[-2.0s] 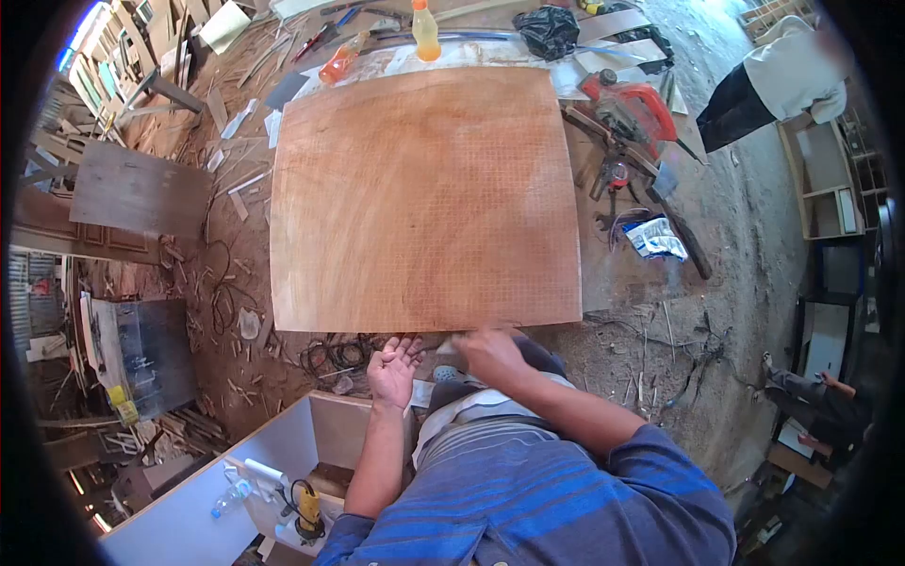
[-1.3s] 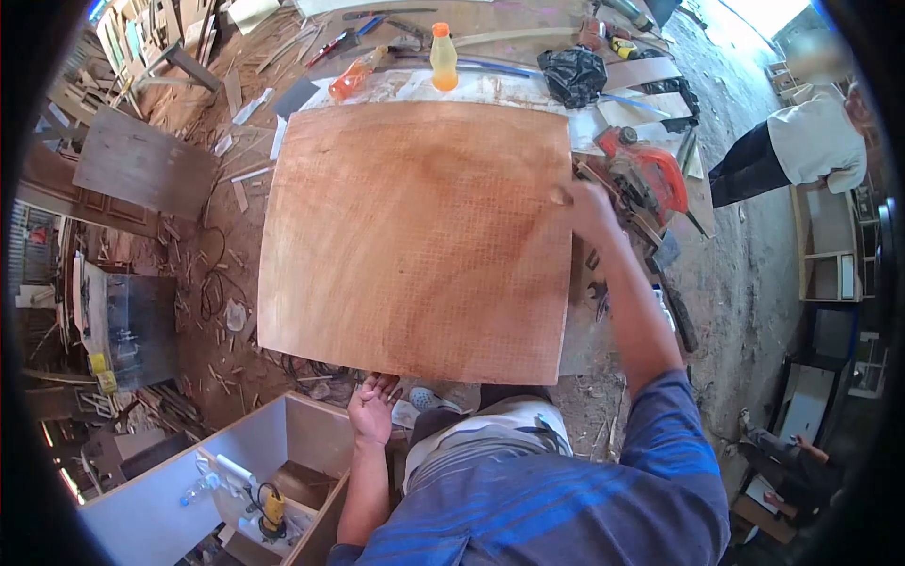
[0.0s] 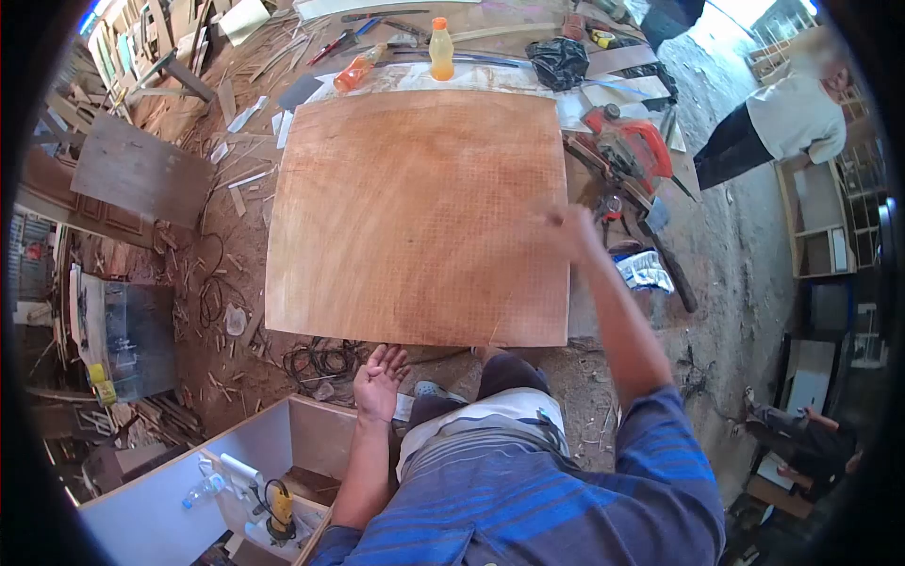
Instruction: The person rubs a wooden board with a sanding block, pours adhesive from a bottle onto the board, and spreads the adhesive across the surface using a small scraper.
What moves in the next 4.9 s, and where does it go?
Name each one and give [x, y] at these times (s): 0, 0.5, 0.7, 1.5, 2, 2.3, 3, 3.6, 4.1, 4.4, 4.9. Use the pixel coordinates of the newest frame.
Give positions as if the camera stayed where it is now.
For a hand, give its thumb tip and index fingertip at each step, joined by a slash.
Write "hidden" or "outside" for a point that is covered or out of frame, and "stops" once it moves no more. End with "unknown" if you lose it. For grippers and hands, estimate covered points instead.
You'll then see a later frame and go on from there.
small flat brown scraper: [549, 218] [556, 187] [562, 175] [478, 354] [532, 213] [539, 177] [583, 250] [599, 203] [564, 250] [570, 265] [558, 223]
yellow adhesive bottle with orange cap: [441, 51] [441, 51] [441, 51] [441, 51] [441, 51] [441, 51] [442, 48] [449, 92] [116, 71] [353, 197] [405, 164]
left hand: [374, 365]/[386, 344] [376, 360]/[386, 341] [376, 363]/[387, 342] [378, 369]/[390, 348] [396, 315]/[408, 295] [418, 177]/[420, 168] [460, 59]/[435, 46] [449, 116]/[433, 105] [127, 130]/[106, 117] [366, 194]/[331, 167] [297, 133]/[358, 107]
right hand: [545, 228]/[534, 211] [568, 190]/[555, 180] [568, 177]/[558, 168] [499, 365]/[488, 352] [549, 221]/[535, 205] [557, 190]/[547, 179] [586, 264]/[577, 241] [605, 217]/[601, 202] [571, 263]/[567, 247] [576, 272]/[572, 259] [563, 224]/[551, 217]

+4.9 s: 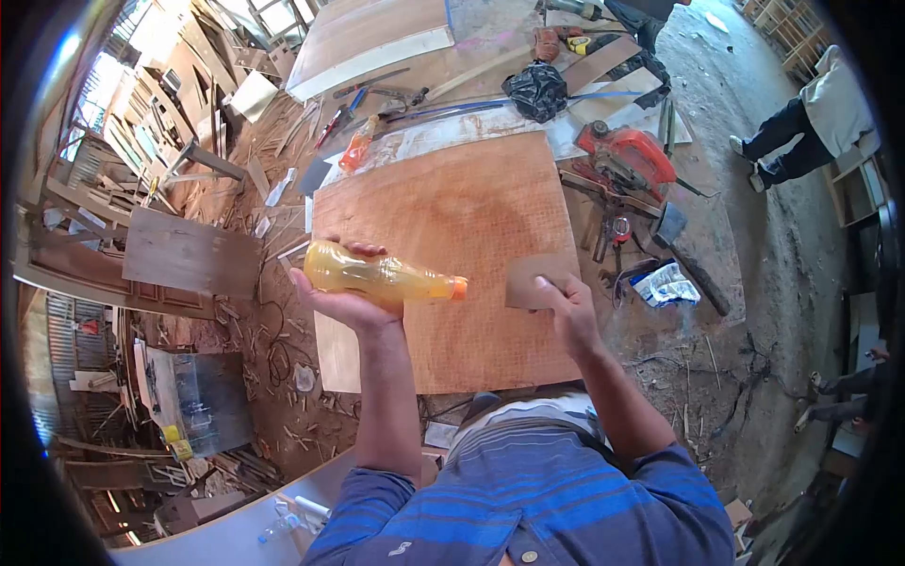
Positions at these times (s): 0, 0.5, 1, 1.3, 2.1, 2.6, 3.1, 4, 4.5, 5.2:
small flat brown scraper: [537, 282] [517, 255] [499, 266] [510, 266] [535, 134] [534, 137] [534, 144] [551, 147] [502, 153] [502, 163]
yellow adhesive bottle with orange cap: [376, 276] [407, 257] [394, 257] [381, 278] [415, 361] [413, 364] [418, 357] [421, 393] [395, 398] [392, 407]
large plywood board: [443, 255] [443, 255] [443, 255] [443, 255] [443, 255] [443, 255] [443, 255] [445, 263] [424, 274] [423, 273]
left hand: [289, 273]/[330, 236] [318, 252]/[363, 221] [309, 264]/[351, 230] [321, 281]/[350, 267] [381, 352]/[394, 348] [382, 355]/[399, 350] [388, 343]/[412, 336] [389, 399]/[407, 387] [365, 404]/[385, 391] [366, 407]/[381, 394]
right hand: [542, 282]/[531, 276] [527, 253]/[512, 248] [508, 265]/[491, 261] [522, 260]/[509, 253] [543, 140]/[536, 139] [551, 139]/[536, 138] [545, 139]/[533, 142] [552, 138]/[550, 137] [507, 161]/[501, 152] [502, 164]/[503, 165]

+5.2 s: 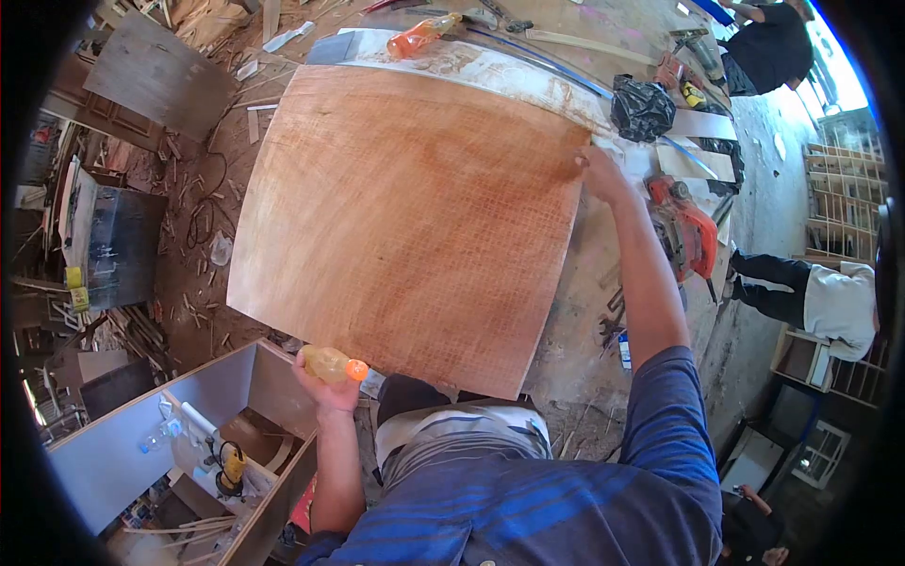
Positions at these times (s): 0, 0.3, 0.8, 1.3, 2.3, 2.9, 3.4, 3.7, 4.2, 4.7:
small flat brown scraper: [581, 158] [566, 216] [576, 246] [538, 283] [519, 345] [510, 406] [499, 395] [496, 412] [503, 345] [466, 423]
right hand: [582, 161]/[579, 160] [574, 219]/[565, 209] [582, 253]/[574, 233] [554, 296]/[541, 275] [527, 358]/[521, 340] [521, 414]/[516, 395] [511, 411]/[502, 391] [504, 426]/[497, 407] [508, 360]/[509, 340] [480, 427]/[474, 411]

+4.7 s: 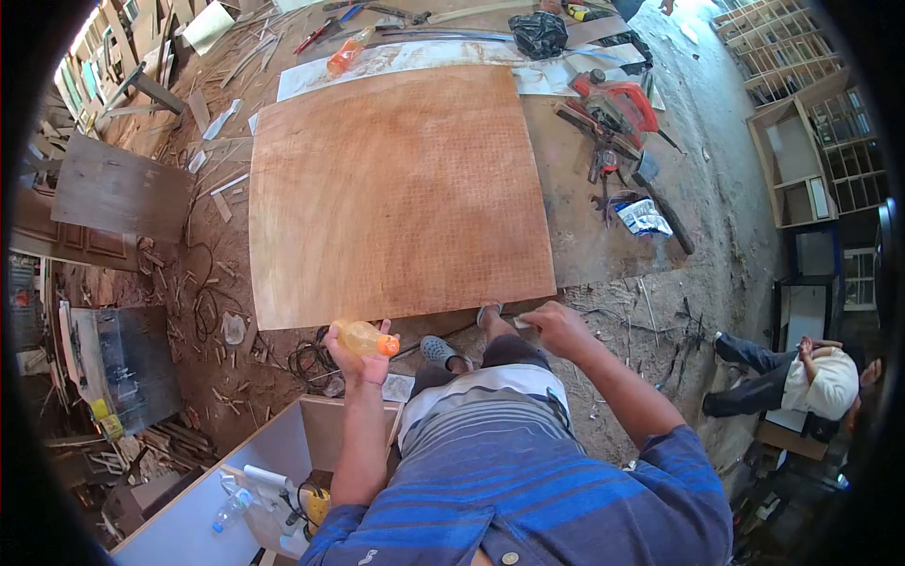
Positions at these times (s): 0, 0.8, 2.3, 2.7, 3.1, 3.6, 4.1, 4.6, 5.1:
small flat brown scraper: [522, 323] [494, 258] [522, 292] [453, 344] [454, 343] [428, 305] [407, 315] [424, 229] [466, 131]
yellow adhesive bottle with orange cap: [365, 338] [364, 339] [339, 348] [337, 347] [332, 351] [321, 357] [294, 362] [258, 254] [340, 108]
left hand: [334, 325]/[359, 315] [333, 325]/[359, 315] [309, 335]/[340, 322] [306, 335]/[338, 322] [301, 338]/[330, 323] [293, 343]/[321, 331] [266, 354]/[291, 337] [215, 259]/[226, 243] [356, 109]/[329, 87]
right hand: [535, 320]/[523, 308] [510, 267]/[496, 255] [520, 299]/[514, 289] [473, 347]/[460, 329] [473, 350]/[460, 330] [433, 319]/[435, 314] [429, 327]/[417, 311] [427, 238]/[422, 231] [472, 136]/[461, 132]

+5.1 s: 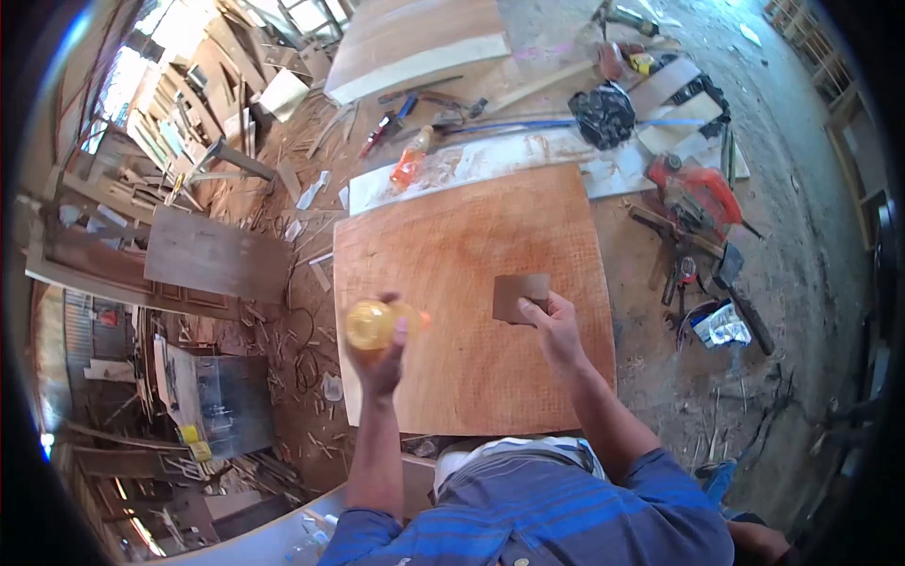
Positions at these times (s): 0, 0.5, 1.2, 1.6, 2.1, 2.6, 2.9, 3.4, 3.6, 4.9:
small flat brown scraper: [519, 297] [464, 271] [404, 263] [400, 268] [540, 195] [498, 185] [561, 148] [535, 160] [495, 169] [457, 177]
yellow adhesive bottle with orange cap: [379, 323] [321, 277] [303, 270] [305, 271] [332, 304] [362, 340] [357, 342] [350, 348] [344, 350] [309, 350]
left hand: [395, 322]/[365, 299] [246, 307]/[289, 246] [225, 278]/[269, 250] [240, 282]/[276, 255] [296, 297]/[314, 296] [330, 320]/[346, 321] [327, 322]/[344, 325] [324, 328]/[337, 330] [319, 331]/[330, 331] [290, 336]/[302, 336]
right hand: [524, 304]/[515, 297] [469, 273]/[460, 265] [410, 266]/[403, 257] [402, 274]/[394, 266] [537, 210]/[533, 192] [511, 192]/[503, 175] [560, 155]/[563, 149] [538, 169]/[545, 165] [493, 177]/[498, 170] [455, 189]/[454, 175]

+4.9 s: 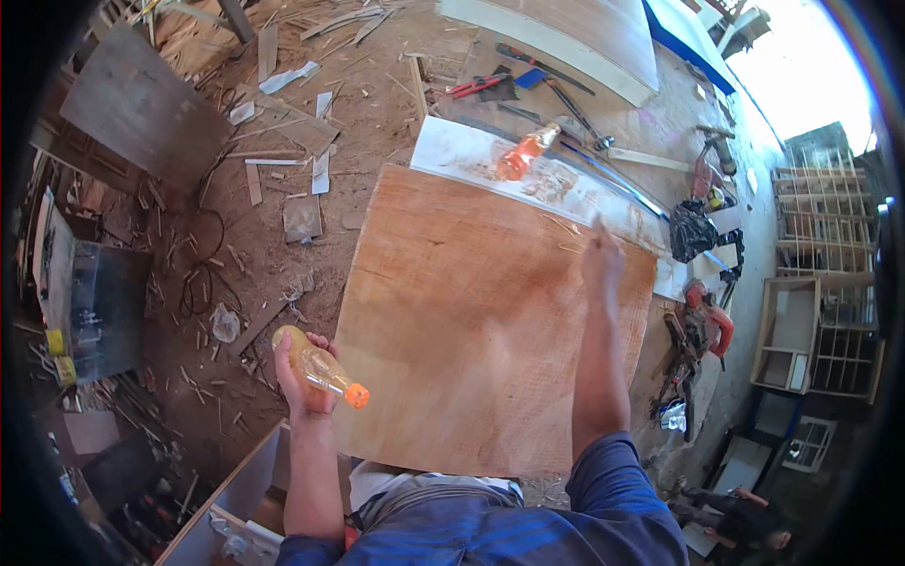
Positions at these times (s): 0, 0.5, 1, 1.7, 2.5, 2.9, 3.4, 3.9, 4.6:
small flat brown scraper: [597, 225] [547, 197] [468, 172] [488, 187] [449, 192] [330, 193] [369, 174] [374, 131] [367, 169]
yellow adhesive bottle with orange cap: [318, 366] [275, 344] [251, 342] [242, 339] [246, 340] [241, 347] [232, 361] [222, 377] [218, 376]
left hand: [283, 333]/[304, 337] [246, 314]/[265, 318] [224, 313]/[242, 317] [217, 311]/[232, 313] [220, 308]/[235, 311] [212, 315]/[230, 318] [202, 330]/[220, 332] [193, 348]/[210, 350] [190, 349]/[206, 351]
right hand: [589, 235]/[591, 217] [544, 208]/[549, 208] [461, 183]/[469, 182] [487, 204]/[488, 181] [443, 199]/[450, 203] [351, 202]/[348, 200] [367, 179]/[373, 180] [369, 149]/[375, 148] [381, 182]/[375, 174]

